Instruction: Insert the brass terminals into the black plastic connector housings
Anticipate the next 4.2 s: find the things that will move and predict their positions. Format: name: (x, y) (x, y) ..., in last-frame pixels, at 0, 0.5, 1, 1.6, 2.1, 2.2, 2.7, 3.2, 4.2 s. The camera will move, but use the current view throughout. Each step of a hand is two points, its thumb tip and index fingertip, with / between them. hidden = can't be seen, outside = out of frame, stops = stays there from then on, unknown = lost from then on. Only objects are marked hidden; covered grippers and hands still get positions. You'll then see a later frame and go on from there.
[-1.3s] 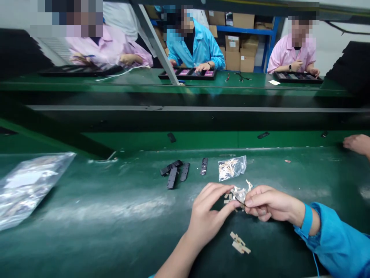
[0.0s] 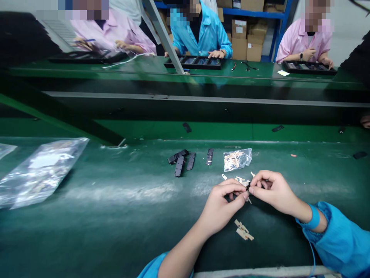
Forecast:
black plastic connector housing: (210, 157) (210, 157) (210, 157) (210, 157) (210, 157) (210, 157) (212, 157) (249, 180) (246, 181)
small black and brass terminal strip: (248, 188) (252, 187) (248, 196) (246, 193) (246, 194) (249, 190) (248, 189) (253, 159) (256, 179)
left hand: (247, 193)/(249, 197) (249, 192)/(249, 192) (250, 194)/(243, 200) (248, 190)/(242, 197) (252, 192)/(245, 197) (248, 187)/(242, 192) (210, 162)/(206, 164) (238, 185)/(241, 184) (252, 190)/(246, 172)
right hand: (249, 190)/(250, 190) (251, 190)/(251, 193) (246, 208)/(246, 198) (247, 204)/(247, 193) (245, 197)/(249, 196) (245, 195)/(249, 195) (247, 191)/(250, 192) (255, 178)/(255, 158) (257, 178)/(257, 180)

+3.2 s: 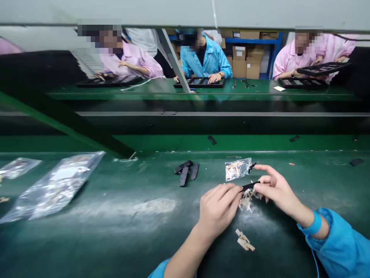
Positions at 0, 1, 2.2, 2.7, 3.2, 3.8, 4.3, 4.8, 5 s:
small black and brass terminal strip: (252, 168) (255, 187) stops
left hand: (238, 193)/(242, 191) (252, 198)/(246, 180) (252, 205)/(250, 180) (253, 205)/(251, 180) (253, 206)/(251, 181) (253, 205)/(250, 181) (254, 205)/(250, 182) stops
right hand: (254, 185)/(254, 167) (256, 185)/(256, 187) (255, 187)/(260, 192) (255, 189)/(259, 193) (255, 189)/(258, 192) (254, 190)/(256, 190) (251, 190)/(256, 191) stops

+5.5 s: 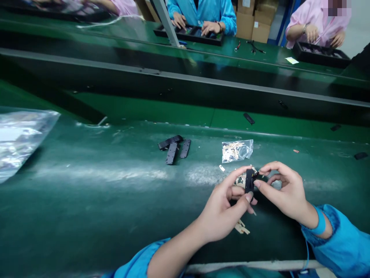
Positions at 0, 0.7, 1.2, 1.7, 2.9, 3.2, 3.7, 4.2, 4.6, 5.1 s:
right hand: (257, 181)/(258, 175) (256, 180)/(259, 184) (256, 184)/(258, 182) (256, 183)/(259, 183) (260, 183)/(260, 184) stops

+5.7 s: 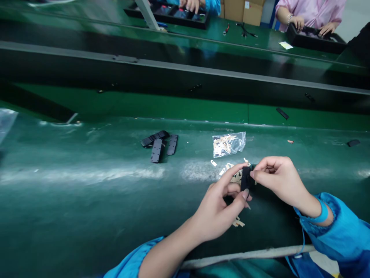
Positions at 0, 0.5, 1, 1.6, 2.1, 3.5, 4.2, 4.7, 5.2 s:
black plastic connector housing: (245, 179) (245, 179) (245, 178) (245, 177) (244, 178) (246, 173) (249, 186) stops
left hand: (247, 192)/(248, 165) (246, 192)/(247, 165) (247, 192)/(246, 164) (246, 191)/(245, 164) (246, 191)/(245, 165) (249, 181)/(245, 184) (247, 192)/(245, 194) (245, 194)/(246, 198) (245, 192)/(246, 197)
right hand: (253, 176)/(254, 179) (253, 175)/(253, 179) (252, 175)/(251, 178) (250, 179)/(251, 175) (248, 181)/(252, 177) (244, 180)/(255, 187) (247, 190)/(255, 190) (247, 192)/(254, 195) (251, 189)/(257, 180)

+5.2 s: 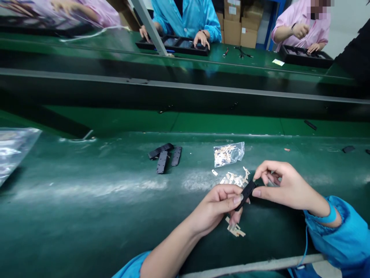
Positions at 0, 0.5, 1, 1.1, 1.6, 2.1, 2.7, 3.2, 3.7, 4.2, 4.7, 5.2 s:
black plastic connector housing: (247, 193) (250, 191) (248, 194) (248, 195) (241, 195) (252, 162) (261, 127) stops
small black and brass terminal strip: hidden hidden hidden hidden hidden hidden hidden (235, 222) (240, 224) (238, 198) (238, 190) (239, 193)
left hand: (243, 198)/(246, 204) (245, 199)/(248, 205) (246, 201)/(248, 209) (246, 203)/(248, 211) (242, 195)/(247, 200) (242, 184)/(241, 173) (225, 169)/(226, 172) (233, 222)/(236, 224) (237, 227)/(237, 233) (237, 190)/(235, 199) (234, 191)/(242, 193) (233, 194)/(239, 195)
right hand: (249, 195)/(254, 187) (257, 181)/(263, 187) (251, 189)/(260, 186) (249, 189)/(256, 180) (261, 192)/(250, 198) (257, 156)/(262, 167) (241, 229)/(244, 216) (244, 228)/(245, 229) (244, 221)/(244, 227) (241, 199)/(239, 203) (241, 191)/(237, 196) (243, 192)/(239, 197)

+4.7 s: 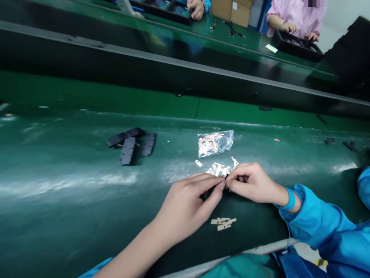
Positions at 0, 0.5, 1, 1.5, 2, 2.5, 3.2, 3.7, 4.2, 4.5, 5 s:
small black and brass terminal strip: (225, 182) (227, 185) (228, 190) (224, 182) (227, 189) (218, 181) (226, 177) (221, 179) (223, 180) (219, 188) (222, 184)
left hand: (222, 184)/(230, 186) (221, 187)/(227, 188) (229, 203)/(229, 196) (218, 187)/(225, 190) (222, 194)/(228, 196) (214, 181)/(209, 202) (216, 179)/(228, 196) (218, 181)/(221, 186) (222, 181)/(219, 184) (220, 178)/(215, 187) (223, 178)/(216, 187)
right hand: (229, 184)/(225, 189) (232, 184)/(227, 189) (234, 187)/(235, 195) (232, 181)/(231, 183) (234, 186)/(233, 194) (219, 183)/(216, 172) (225, 175)/(229, 178) (222, 179)/(224, 175) (220, 180)/(226, 182) (216, 188)/(222, 187) (218, 185)/(222, 188)

